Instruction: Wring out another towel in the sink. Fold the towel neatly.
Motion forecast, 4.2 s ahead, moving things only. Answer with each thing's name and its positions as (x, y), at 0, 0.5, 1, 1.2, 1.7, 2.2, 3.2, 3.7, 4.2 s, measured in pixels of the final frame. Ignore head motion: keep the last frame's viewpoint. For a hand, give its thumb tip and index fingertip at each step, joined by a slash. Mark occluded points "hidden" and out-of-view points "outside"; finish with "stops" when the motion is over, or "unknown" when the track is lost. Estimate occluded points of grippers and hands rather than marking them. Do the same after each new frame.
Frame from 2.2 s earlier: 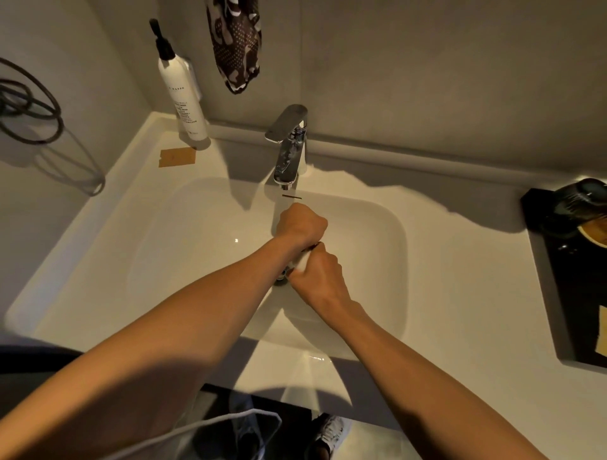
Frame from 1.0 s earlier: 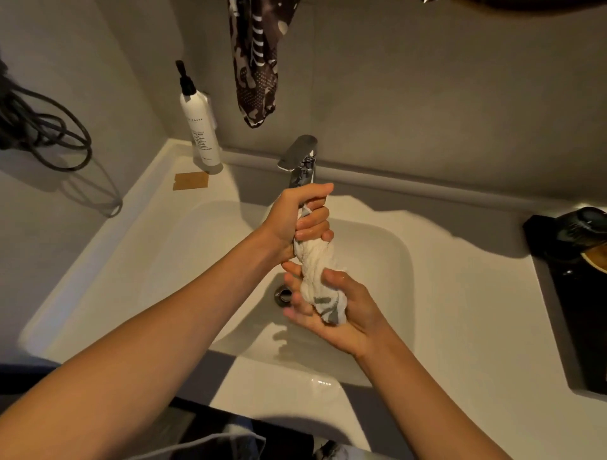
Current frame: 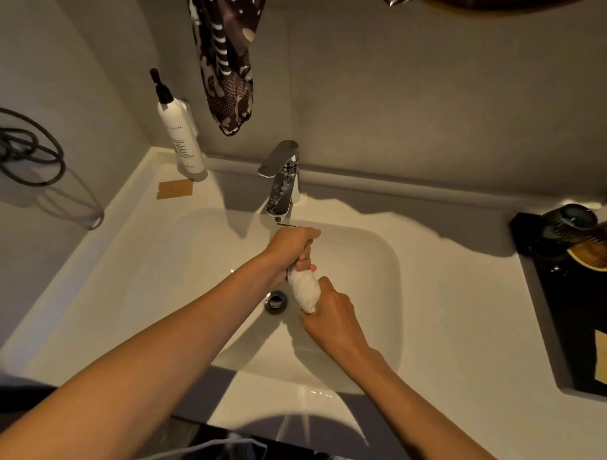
small white towel with grey stripes: (304, 286) (324, 272) (334, 238) (341, 237) (350, 224) (356, 208) (459, 225) (432, 378) (414, 336)
left hand: (319, 235)/(307, 245) (338, 251)/(331, 264) (321, 240)/(340, 233) (320, 248)/(336, 238) (336, 221)/(318, 214) (253, 195)/(283, 177) (417, 187)/(425, 179) (359, 392)/(372, 394) (350, 304)/(347, 285)
right hand: (307, 309)/(311, 295) (319, 278)/(321, 257) (339, 252)/(344, 237) (368, 227)/(362, 230) (383, 160)/(374, 172) (473, 116)/(460, 128) (532, 207)/(562, 199) outside/(482, 455) (466, 309)/(483, 287)

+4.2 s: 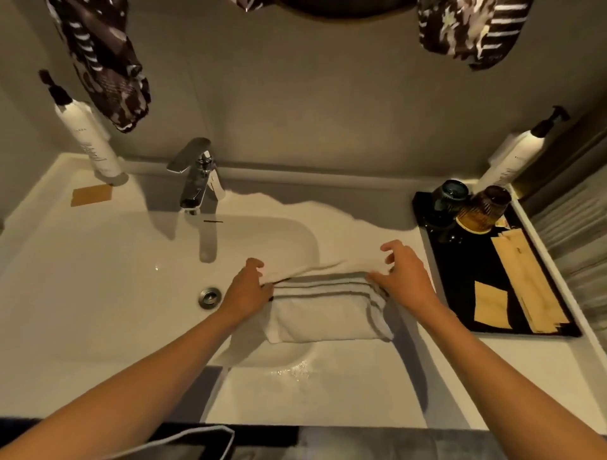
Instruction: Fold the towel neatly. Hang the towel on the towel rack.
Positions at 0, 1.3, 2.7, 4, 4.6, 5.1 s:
small white towel with grey stripes: (327, 305) (346, 311) (352, 297) (370, 445) outside outside
left hand: (270, 285)/(268, 268) (318, 296)/(301, 293) (339, 280)/(310, 278) (367, 405)/(412, 426) outside outside
right hand: (367, 274)/(380, 254) (377, 275)/(381, 284) (372, 282)/(385, 295) (387, 430)/(416, 388) outside outside

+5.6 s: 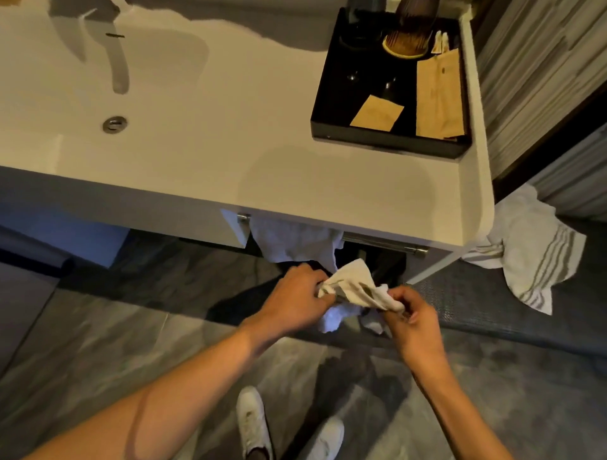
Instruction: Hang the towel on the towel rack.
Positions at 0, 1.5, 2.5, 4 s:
small white towel with grey stripes: (355, 292) (372, 297) (370, 269) (355, 258)
left hand: (334, 291)/(329, 288) (343, 263)/(353, 268) (340, 237)/(336, 231) (323, 276)/(329, 270)
right hand: (380, 310)/(379, 304) (373, 274)/(381, 279) (396, 260)/(394, 262) (369, 279)/(372, 266)

